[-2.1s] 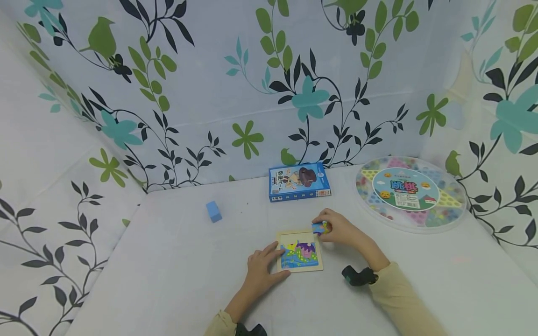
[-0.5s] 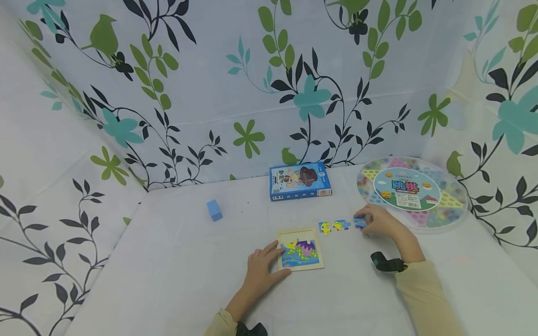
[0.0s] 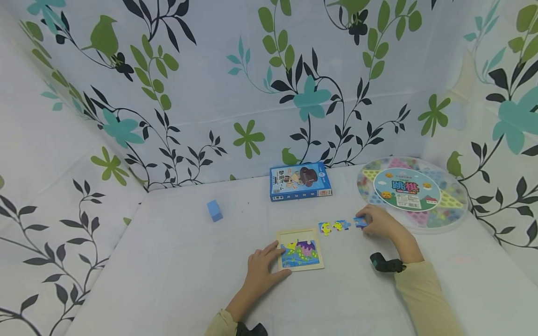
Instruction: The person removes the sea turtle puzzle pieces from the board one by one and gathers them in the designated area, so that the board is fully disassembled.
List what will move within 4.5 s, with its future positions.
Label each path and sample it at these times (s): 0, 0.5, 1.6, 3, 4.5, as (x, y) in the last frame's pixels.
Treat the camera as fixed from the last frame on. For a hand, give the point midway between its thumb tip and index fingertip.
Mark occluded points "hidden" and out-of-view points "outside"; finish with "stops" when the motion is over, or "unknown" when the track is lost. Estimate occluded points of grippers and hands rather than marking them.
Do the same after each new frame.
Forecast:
right hand: (355, 223) (353, 224) (317, 214) (284, 250) (285, 250)

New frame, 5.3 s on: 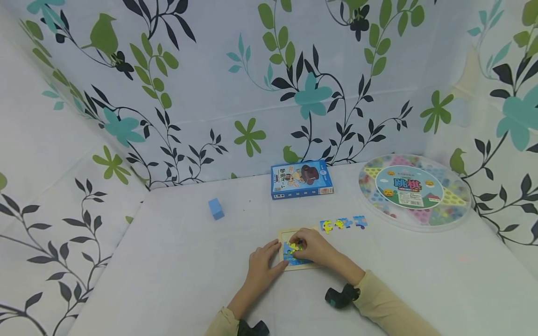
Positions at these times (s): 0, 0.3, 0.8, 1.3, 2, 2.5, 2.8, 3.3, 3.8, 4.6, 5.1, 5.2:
blue and yellow puzzle piece: (291, 247) (292, 248) (293, 250) (301, 241) (322, 243) (329, 243) stops
right hand: (286, 248) (288, 248) (289, 250) (298, 240) (322, 242) (328, 242) (329, 243) (330, 244) (330, 244) (329, 238) (323, 228) (318, 227)

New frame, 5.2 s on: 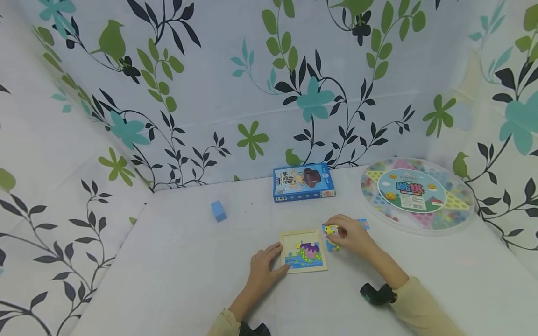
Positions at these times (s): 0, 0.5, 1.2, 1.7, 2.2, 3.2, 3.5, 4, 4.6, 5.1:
right hand: (320, 230) (296, 236) (294, 246) stops

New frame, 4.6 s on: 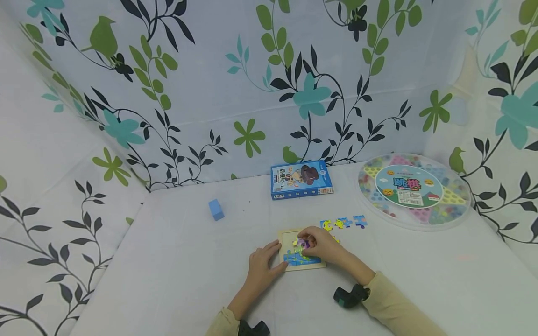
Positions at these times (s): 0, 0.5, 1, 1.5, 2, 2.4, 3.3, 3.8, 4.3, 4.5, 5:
yellow, green and purple puzzle piece: (301, 244) (301, 244) (302, 244) (310, 235) (332, 226) (344, 234) (347, 238) stops
right hand: (295, 244) (295, 243) (295, 244) (306, 235) (325, 225) (342, 232) (345, 238) stops

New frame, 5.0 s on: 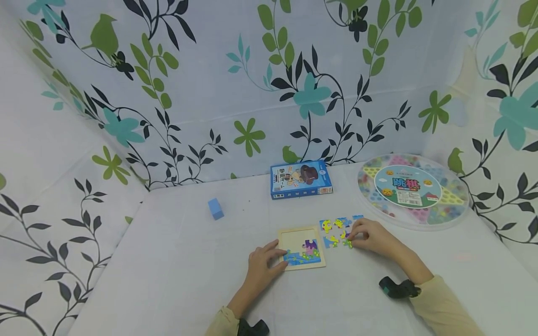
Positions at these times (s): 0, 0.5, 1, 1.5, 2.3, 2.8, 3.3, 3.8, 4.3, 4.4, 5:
purple and blue puzzle piece: (310, 244) (310, 244) (310, 244) (311, 244) (311, 243) (311, 243) (310, 244) (310, 245) (312, 244) (313, 242) (342, 230)
right hand: (344, 242) (334, 235) (312, 241) (306, 245) (305, 244) (306, 244) (308, 244) (308, 245) (311, 244) (312, 243) (342, 233)

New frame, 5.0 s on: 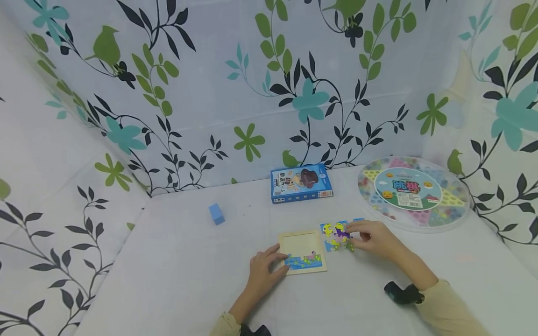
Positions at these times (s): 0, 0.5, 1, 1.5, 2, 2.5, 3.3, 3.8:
purple and blue puzzle piece: (343, 233) (363, 230) (365, 236) stops
right hand: (343, 237) (363, 234) (365, 237) (365, 238) (366, 240) (366, 241) (365, 233) (340, 232)

